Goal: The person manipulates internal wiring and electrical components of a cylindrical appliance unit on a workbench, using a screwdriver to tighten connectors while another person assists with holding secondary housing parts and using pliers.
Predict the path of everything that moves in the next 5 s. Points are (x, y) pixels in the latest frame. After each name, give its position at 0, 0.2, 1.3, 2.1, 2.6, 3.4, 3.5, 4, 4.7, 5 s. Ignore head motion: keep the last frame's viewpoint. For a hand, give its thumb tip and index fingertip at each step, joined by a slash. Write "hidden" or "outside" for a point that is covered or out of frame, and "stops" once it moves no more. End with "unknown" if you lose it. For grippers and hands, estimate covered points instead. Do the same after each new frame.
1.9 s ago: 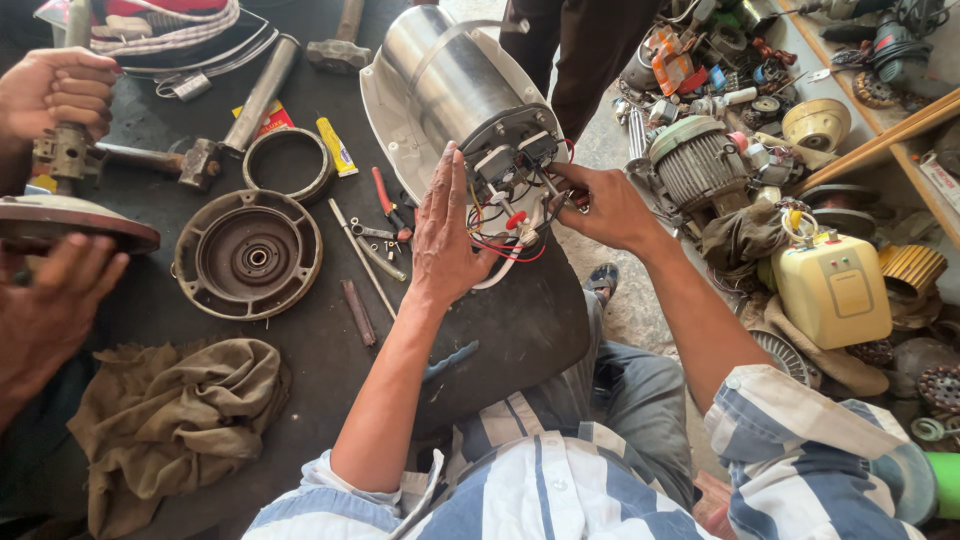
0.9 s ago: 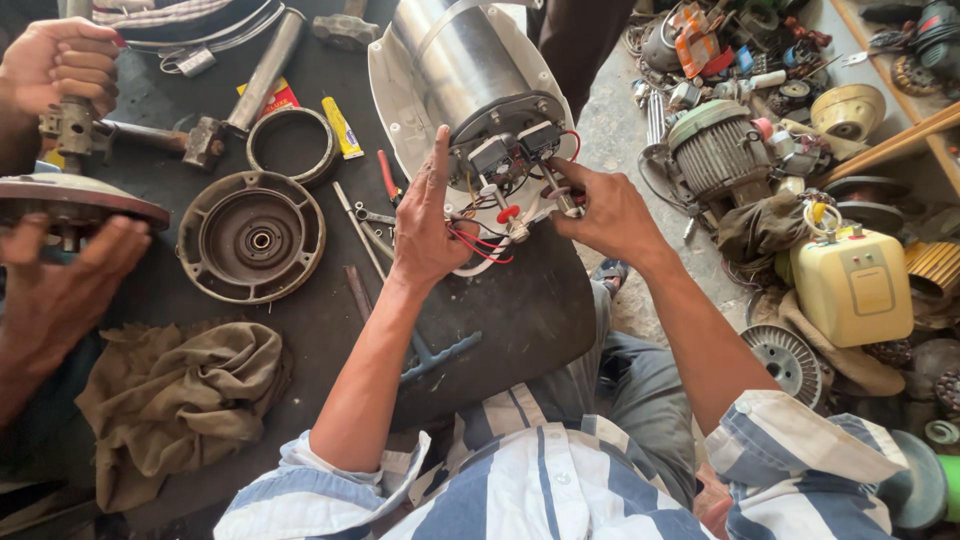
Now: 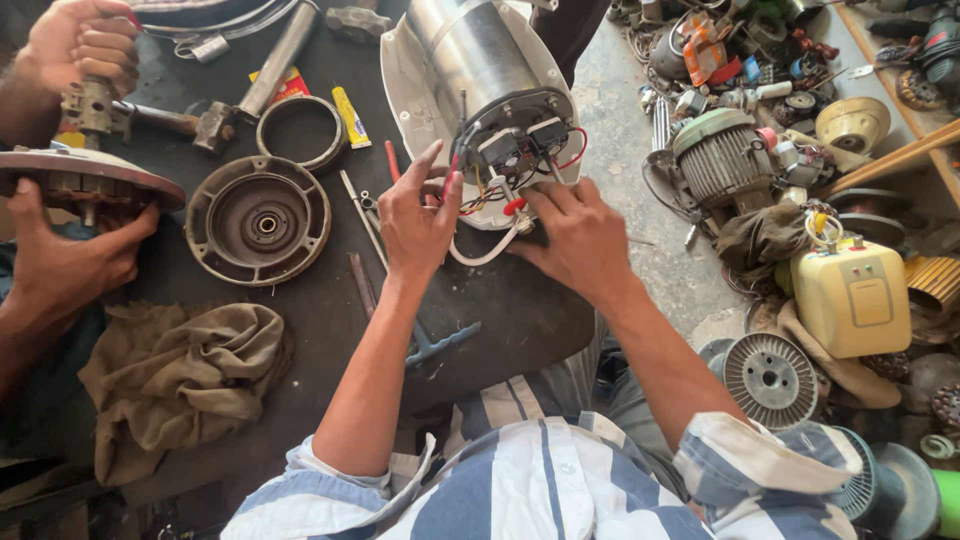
steel water heater tank in white shell: (486, 87) (484, 83) (489, 76) (491, 83) (487, 80) (492, 78) (491, 73) (504, 77) (498, 81) (509, 67)
small yellow screwdriver: (633, 240) (629, 234) hidden hidden hidden (582, 254) (580, 256) hidden hidden hidden
left hand: (456, 173)/(437, 140) (454, 174)/(446, 155) (467, 205)/(436, 116) (485, 212)/(454, 114) (487, 213)/(454, 176) (492, 219)/(467, 165) (501, 226)/(451, 125) (548, 204)/(494, 116) (547, 211)/(533, 106) (541, 176)/(514, 78)
right hand: (512, 250)/(526, 192) (508, 244)/(532, 199) (524, 205)/(544, 189) (523, 196)/(551, 178) (523, 191)/(535, 168) (575, 192)/(553, 167) (571, 194)/(550, 166) (558, 202)/(533, 167) (577, 210)/(577, 188) (567, 193)/(573, 169)

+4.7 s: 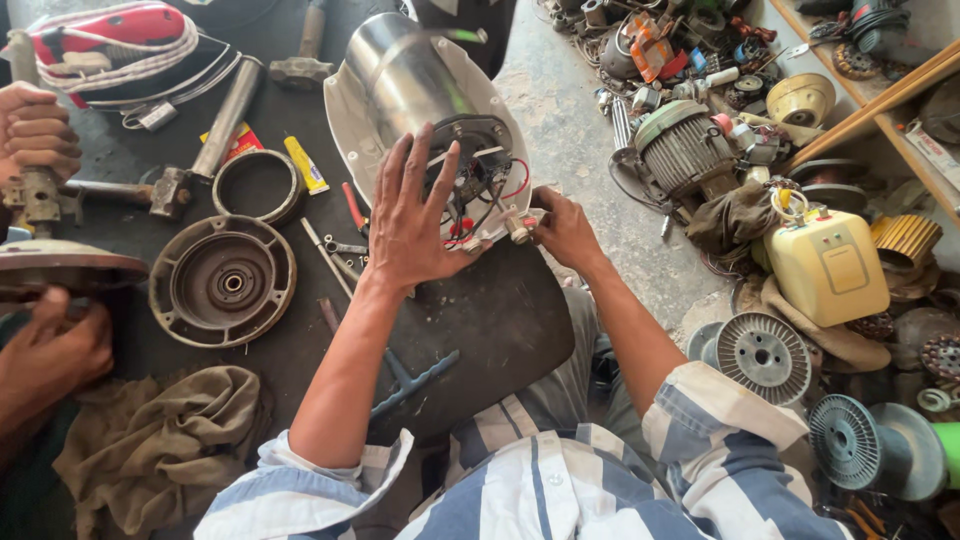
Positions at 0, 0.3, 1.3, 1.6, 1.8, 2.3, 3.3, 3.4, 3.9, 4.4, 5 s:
steel water heater tank in white shell: (425, 120) (431, 106) (432, 91) (433, 97) (436, 78) (429, 79) (426, 94) (426, 93) (426, 97) (430, 97) (436, 97)
left hand: (488, 238)/(452, 144) (474, 206)/(426, 123) (480, 186)/(397, 113) (488, 192)/(404, 117) (484, 195)/(400, 123) (484, 195)/(400, 128) (488, 202)/(404, 133) (489, 203)/(403, 133) (495, 211)/(411, 139) (487, 207)/(410, 138) (480, 210)/(409, 139)
right hand: (528, 226)/(526, 205) (515, 212)/(517, 188) (534, 213)/(528, 196) (543, 218)/(538, 212) (559, 224)/(562, 227) (546, 207)/(549, 194) (498, 237)/(483, 194) (497, 237)/(481, 197) (492, 244)/(485, 207) (484, 246)/(477, 207) (485, 241)/(484, 204)

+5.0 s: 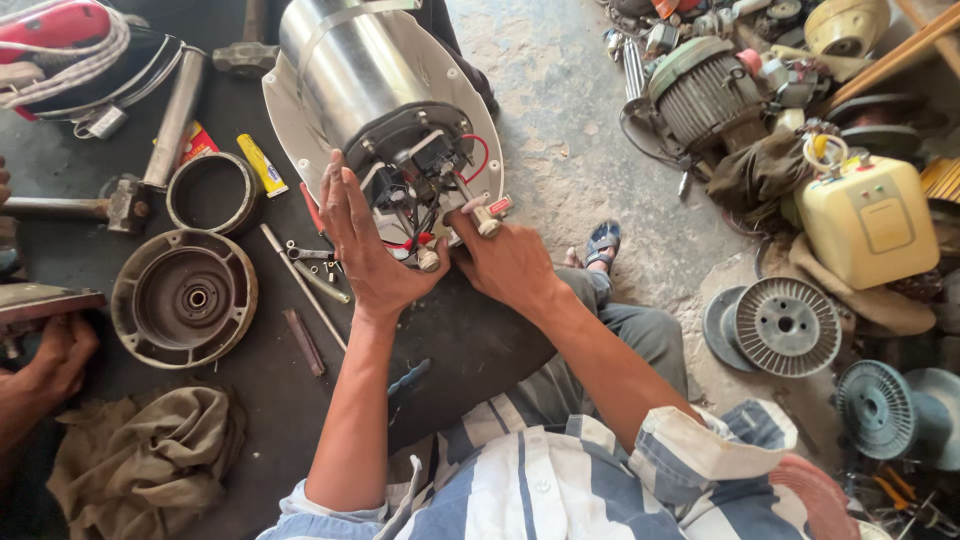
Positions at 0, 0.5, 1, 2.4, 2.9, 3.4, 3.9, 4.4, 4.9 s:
steel water heater tank in white shell: (381, 105) (369, 108) (369, 111) (370, 126) (374, 130) (371, 137) (370, 143) stops
left hand: (441, 230)/(346, 169) (438, 234)/(358, 176) (464, 248)/(357, 183) (408, 229)/(315, 167) (418, 238)/(320, 161) (417, 245)/(317, 167) (415, 247)/(315, 168) (420, 246)/(321, 169) (415, 248)/(325, 166)
right hand: (455, 253)/(451, 215) (517, 251)/(512, 225) (475, 235)/(484, 167) (480, 253)/(483, 201) (495, 251)/(487, 218) (500, 259)/(477, 224) (499, 259)/(486, 234) (499, 255)/(477, 225) (498, 253)/(489, 231)

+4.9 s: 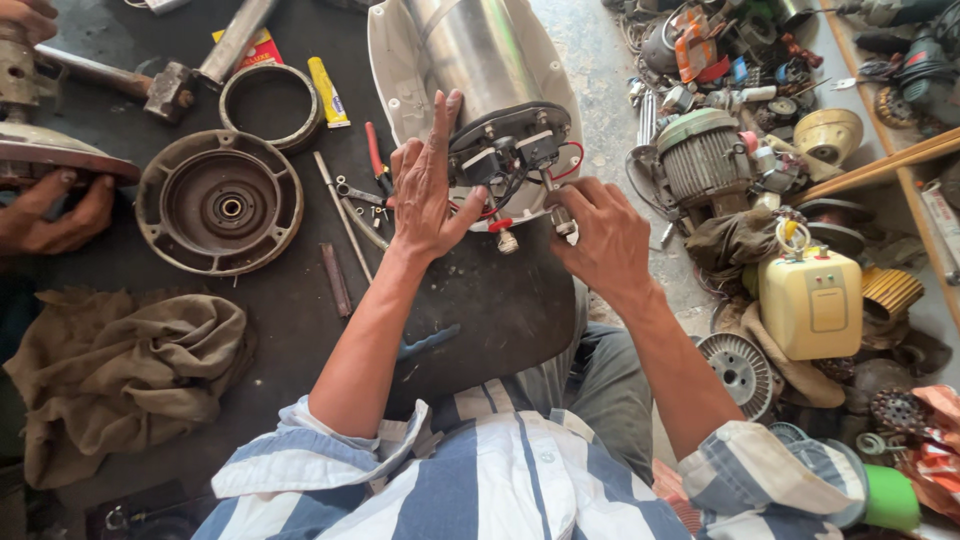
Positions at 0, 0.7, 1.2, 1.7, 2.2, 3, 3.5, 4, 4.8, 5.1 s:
steel water heater tank in white shell: (478, 91) (493, 85) (495, 94) (494, 90) (492, 89) (495, 89) (483, 112) (478, 128) (462, 120) (460, 129)
small yellow screwdriver: hidden hidden hidden hidden hidden hidden (583, 300) (581, 317) (594, 278) (598, 291)
left hand: (484, 199)/(433, 95) (550, 40)/outside (563, 76)/(558, 44) (559, 87)/(557, 43) (561, 62)/(558, 45) (476, 148)/(446, 85) (423, 190)/(365, 107) (419, 214)/(365, 121) (407, 202)/(354, 142) (405, 219)/(349, 149)
right hand: (553, 227)/(554, 203) (565, 229)/(567, 197) (565, 220)/(568, 194) (567, 228)/(583, 185) (561, 235)/(586, 192) (563, 223)/(590, 185) (556, 227)/(562, 201) (552, 244)/(550, 215) (579, 185)/(555, 182) (583, 195)/(555, 191)

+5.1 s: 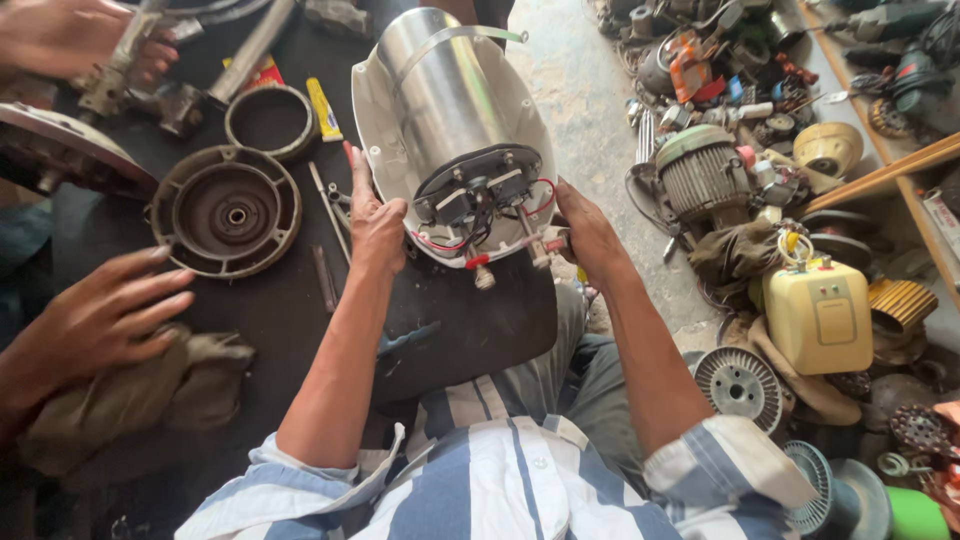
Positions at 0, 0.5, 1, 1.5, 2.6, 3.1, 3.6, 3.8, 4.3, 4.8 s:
steel water heater tank in white shell: (451, 127) (463, 163) (469, 159) (474, 161) (472, 159) (469, 163) (468, 161) (462, 165) (453, 167) (453, 171)
small yellow screwdriver: (582, 276) (589, 318) (601, 346) hidden (654, 286) hidden hidden hidden hidden hidden
left hand: (402, 211)/(351, 149) (404, 244)/(364, 172) (398, 141)/(353, 79) (517, 118)/(522, 56) (509, 119)/(521, 64) (507, 119)/(519, 64) (508, 121)/(518, 62) (480, 142)/(462, 55) (440, 294)/(408, 206) (439, 287)/(438, 244)
right hand: (564, 185)/(541, 185) (572, 241)/(564, 217) (587, 279)/(573, 260) (567, 270)/(564, 236) (562, 254)/(576, 241) (478, 256)/(498, 239) (486, 284)/(495, 270) (489, 276)/(502, 262) (474, 263)/(488, 251) (486, 267)/(503, 259)

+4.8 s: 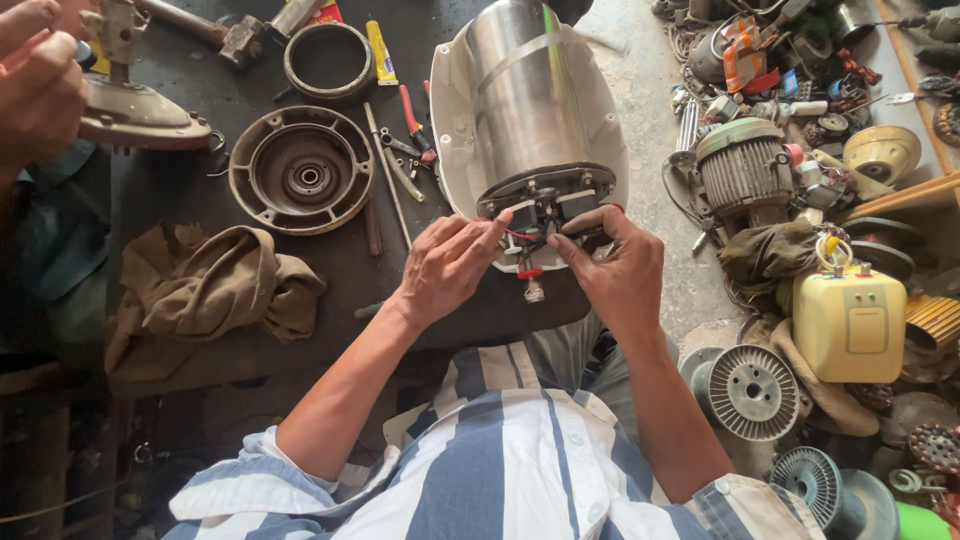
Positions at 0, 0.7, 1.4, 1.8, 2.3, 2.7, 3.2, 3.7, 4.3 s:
steel water heater tank in white shell: (531, 135) (533, 133) (532, 131) (529, 128) (529, 130) (529, 127) (531, 124) (533, 114) (542, 103)
left hand: (498, 253)/(509, 208) (514, 275)/(526, 224) (504, 282)/(515, 260) (498, 268)/(504, 222) (483, 254)/(516, 214) (493, 244)/(547, 178) (491, 247)/(528, 165) (498, 243)/(537, 142) (506, 222)/(547, 133)
right hand: (552, 237)/(569, 231) (575, 222)/(585, 217) (574, 222)/(580, 213) (575, 234)/(583, 211) (566, 245)/(585, 226) (539, 253)/(566, 190) (528, 280)/(558, 173) (538, 265)/(565, 170) (552, 253)/(595, 166)

